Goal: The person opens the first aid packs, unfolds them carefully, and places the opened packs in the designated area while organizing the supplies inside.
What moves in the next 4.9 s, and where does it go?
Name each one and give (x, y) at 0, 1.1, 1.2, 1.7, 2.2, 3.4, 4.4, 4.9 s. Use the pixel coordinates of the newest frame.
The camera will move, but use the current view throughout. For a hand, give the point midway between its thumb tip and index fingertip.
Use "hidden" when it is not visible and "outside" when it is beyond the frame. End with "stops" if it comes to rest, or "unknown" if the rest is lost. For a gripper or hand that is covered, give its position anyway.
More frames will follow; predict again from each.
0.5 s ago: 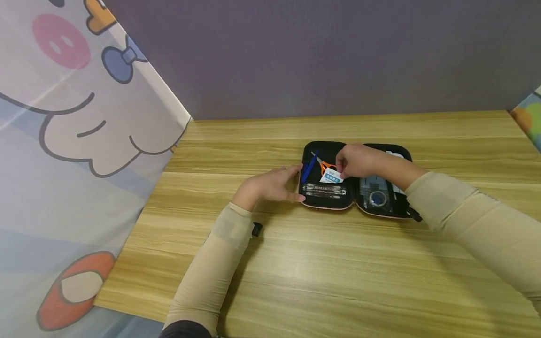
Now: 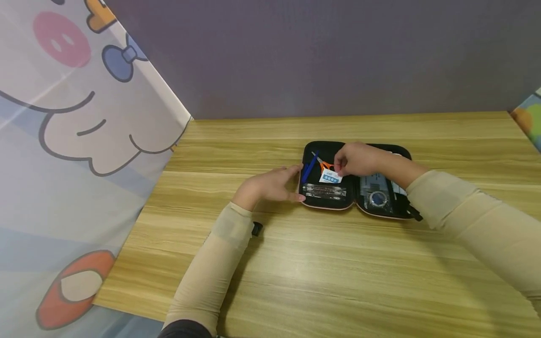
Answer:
right hand: (340, 176) (321, 186) (320, 187) (328, 177) (336, 181) (337, 176) (315, 168) (318, 175)

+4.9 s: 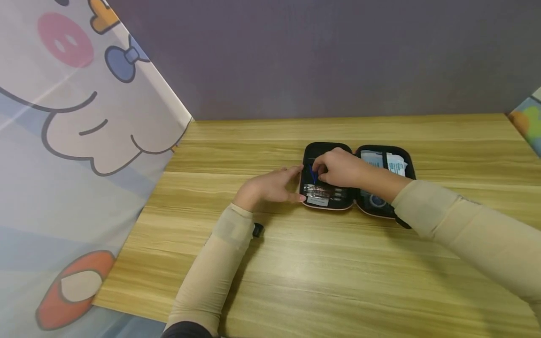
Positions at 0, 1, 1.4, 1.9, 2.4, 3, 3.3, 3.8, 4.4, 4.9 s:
blue plastic tweezers: (314, 176) (321, 171) (324, 173) (324, 171) (327, 167) (323, 160) stops
right hand: (317, 175) (327, 176) (338, 176) (337, 178) (335, 175) (336, 168) (334, 173) (341, 161) (345, 160) (384, 161)

